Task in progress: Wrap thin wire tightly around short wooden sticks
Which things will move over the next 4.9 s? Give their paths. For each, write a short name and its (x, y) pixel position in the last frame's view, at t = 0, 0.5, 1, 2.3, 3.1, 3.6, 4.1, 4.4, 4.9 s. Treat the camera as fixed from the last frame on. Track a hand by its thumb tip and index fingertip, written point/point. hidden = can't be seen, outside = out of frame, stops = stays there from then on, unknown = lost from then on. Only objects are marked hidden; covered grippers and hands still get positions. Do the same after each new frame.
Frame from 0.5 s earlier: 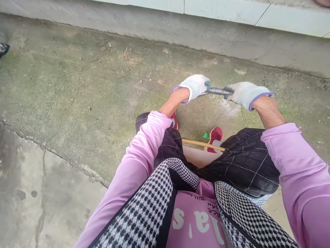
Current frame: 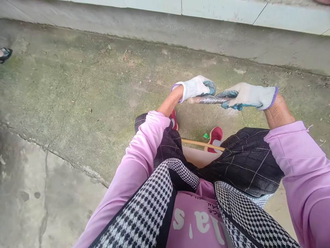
thick wooden stick wound with wire: (216, 100) (215, 101) (223, 75) (239, 63) (232, 76) (225, 80) (217, 94) (233, 66) (238, 56)
left hand: (208, 95)/(211, 97) (219, 100)/(213, 98) (218, 85)/(218, 87) (217, 85)/(220, 90) (214, 87)/(214, 90) (206, 82)/(208, 83) (207, 77)/(211, 80) (212, 78)/(215, 82) (209, 82)/(211, 86)
right hand: (220, 111)/(217, 104) (211, 108)/(218, 105) (214, 90)/(225, 88) (228, 70)/(236, 77) (233, 83)/(231, 79) (227, 87)/(225, 85) (218, 103)/(221, 99) (229, 81)/(230, 77) (230, 72)/(229, 68)

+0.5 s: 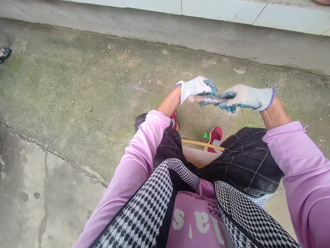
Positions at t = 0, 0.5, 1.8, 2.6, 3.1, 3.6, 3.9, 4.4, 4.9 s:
thick wooden stick wound with wire: (216, 101) (223, 75) (239, 63) (232, 76) (225, 80) (217, 93) (233, 66) (238, 56) (227, 88)
slender wooden stick wound with wire: hidden hidden hidden (194, 80) hidden hidden hidden hidden (190, 100)
left hand: (219, 100)/(213, 98) (218, 85)/(218, 87) (217, 85)/(220, 90) (215, 87)/(214, 89) (207, 82)/(208, 83) (207, 77)/(211, 80) (212, 78)/(215, 82) (209, 81)/(211, 86) (207, 82)/(207, 86)
right hand: (211, 108)/(218, 105) (214, 90)/(225, 88) (229, 70)/(236, 77) (233, 83)/(231, 79) (227, 87)/(225, 85) (218, 103)/(221, 99) (229, 81)/(230, 77) (230, 71)/(229, 68) (230, 95)/(228, 94)

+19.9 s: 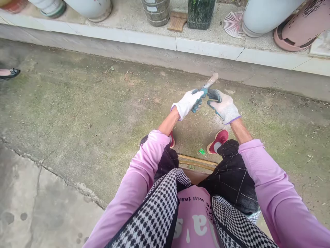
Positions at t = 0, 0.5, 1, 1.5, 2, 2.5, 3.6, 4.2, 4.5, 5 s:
thick wooden stick wound with wire: (203, 90) (190, 86) (182, 87) (172, 85) (161, 85) (158, 85) (153, 84) (151, 85) (147, 82) (192, 85)
slender wooden stick wound with wire: hidden (205, 118) (219, 117) (220, 112) (239, 109) (229, 107) (243, 108) (235, 103) (221, 101) (195, 98)
left hand: (207, 91)/(203, 96) (195, 75)/(197, 87) (180, 73)/(189, 80) (166, 69)/(176, 75) (152, 66)/(162, 74) (147, 67)/(159, 73) (136, 65)/(155, 73) (141, 63)/(156, 71) (135, 66)/(145, 69) (196, 75)/(199, 86)
right hand: (206, 103)/(205, 95) (202, 109)/(203, 106) (211, 95)/(212, 99) (217, 87)/(221, 95) (235, 99)/(231, 99) (223, 97)/(226, 94) (229, 97)/(237, 90) (236, 91)/(243, 92) unknown

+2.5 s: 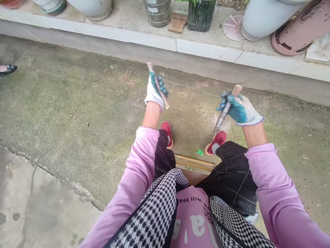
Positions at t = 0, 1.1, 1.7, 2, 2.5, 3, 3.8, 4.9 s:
thick wooden stick wound with wire: (158, 85) (153, 84) (151, 85) (147, 82) (191, 86) (196, 91) hidden (191, 85)
slender wooden stick wound with wire: (227, 109) (241, 110) (234, 105) (220, 103) (194, 99) (168, 95) hidden (177, 123)
left hand: (147, 67)/(159, 74) (136, 65)/(155, 74) (141, 63)/(156, 71) (135, 66)/(146, 70) (196, 76)/(198, 87) (207, 81)/(199, 96) unknown
right hand: (221, 99)/(225, 96) (228, 98)/(236, 92) (234, 93)/(241, 94) unknown

